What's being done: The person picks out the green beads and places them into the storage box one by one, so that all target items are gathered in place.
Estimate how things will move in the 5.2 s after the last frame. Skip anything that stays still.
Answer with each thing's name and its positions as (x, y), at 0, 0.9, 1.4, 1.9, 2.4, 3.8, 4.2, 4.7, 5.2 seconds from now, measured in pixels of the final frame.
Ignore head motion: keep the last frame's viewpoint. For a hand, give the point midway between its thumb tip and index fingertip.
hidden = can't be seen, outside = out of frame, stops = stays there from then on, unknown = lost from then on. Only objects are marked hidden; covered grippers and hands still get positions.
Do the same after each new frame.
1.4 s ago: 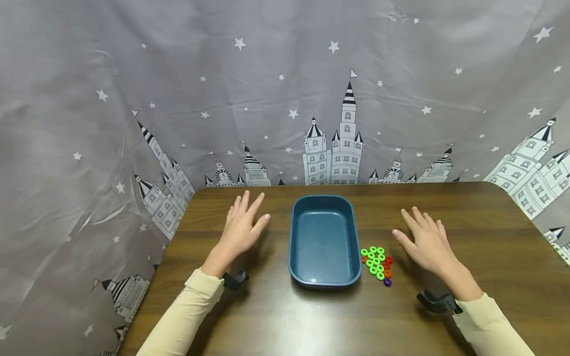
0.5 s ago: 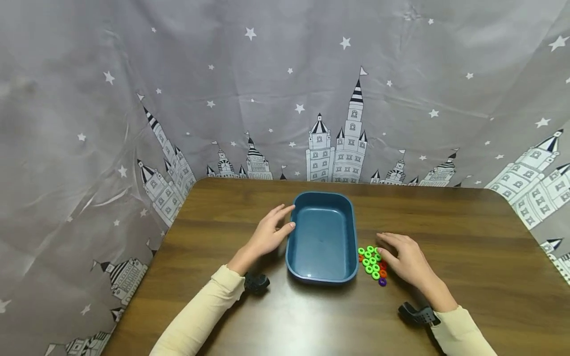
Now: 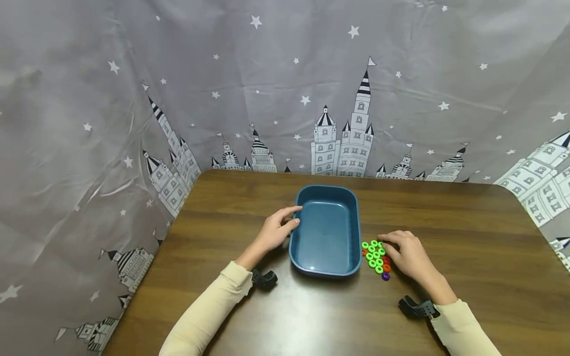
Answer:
green ring bead: (379, 244) (380, 243) (380, 241) (382, 238) (384, 231) (356, 215) (337, 220) (320, 228) (310, 236)
right hand: (369, 240) (370, 240) (370, 240) (370, 237) (372, 231) (344, 215) (324, 222) (308, 229) (297, 235)

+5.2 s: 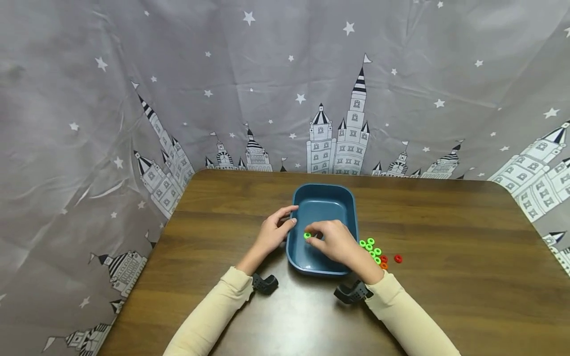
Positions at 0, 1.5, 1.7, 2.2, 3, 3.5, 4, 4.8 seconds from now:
green ring bead: (307, 235) (302, 250) stops
right hand: (294, 235) (289, 251) (288, 252) (289, 252) (293, 245) (336, 221) (361, 231) (362, 240)

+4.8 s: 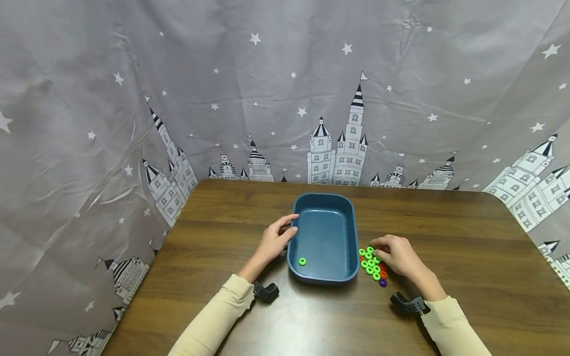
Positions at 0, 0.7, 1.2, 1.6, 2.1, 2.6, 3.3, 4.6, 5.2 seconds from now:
green ring bead: (370, 250) (369, 250) (369, 249) (371, 247) (373, 238) (364, 232) (322, 233) (309, 247) (310, 254)
right hand: (362, 248) (359, 248) (359, 249) (360, 247) (362, 238) (353, 232) (312, 233) (298, 248) (300, 254)

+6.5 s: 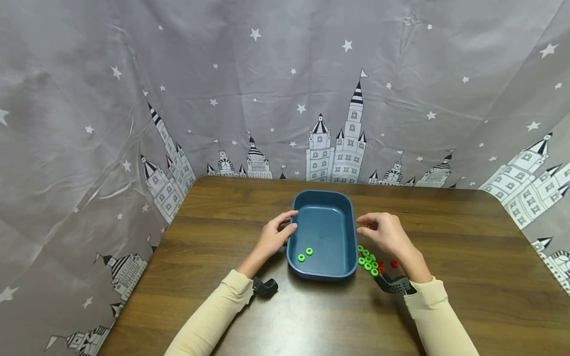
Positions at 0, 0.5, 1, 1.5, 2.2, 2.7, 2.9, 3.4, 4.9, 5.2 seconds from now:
green ring bead: (371, 257) (371, 257) (371, 257) (372, 256) (372, 253) (373, 253) (372, 251) (370, 240) (312, 238) (309, 243)
right hand: (347, 226) (362, 242) (361, 252) (361, 254) (361, 253) (361, 253) (361, 252) (359, 241) (300, 238) (298, 243)

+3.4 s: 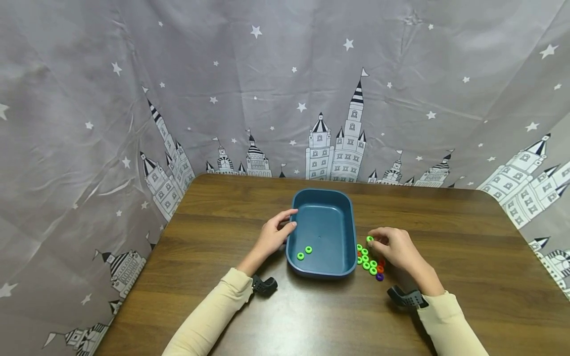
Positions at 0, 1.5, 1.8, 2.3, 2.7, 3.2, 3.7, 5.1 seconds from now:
green ring bead: (370, 239) (312, 237) (309, 241) (309, 245) (311, 249) (312, 256) (309, 254) (306, 255)
right hand: (358, 240) (300, 237) (298, 242) (298, 245) (299, 250) (298, 256) (297, 254) (294, 250)

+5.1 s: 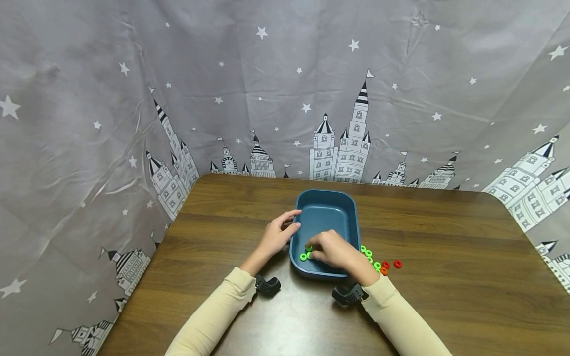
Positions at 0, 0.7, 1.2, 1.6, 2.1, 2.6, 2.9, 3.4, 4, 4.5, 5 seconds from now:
green ring bead: hidden (377, 265) (377, 265) (377, 265) (377, 265) (377, 264) (376, 262) (376, 259) (375, 258) (376, 254) (375, 240)
right hand: (297, 251) (322, 228) (351, 227) (365, 239) (369, 254) (366, 260) (364, 258) (364, 258) (364, 257) (364, 254) (364, 240)

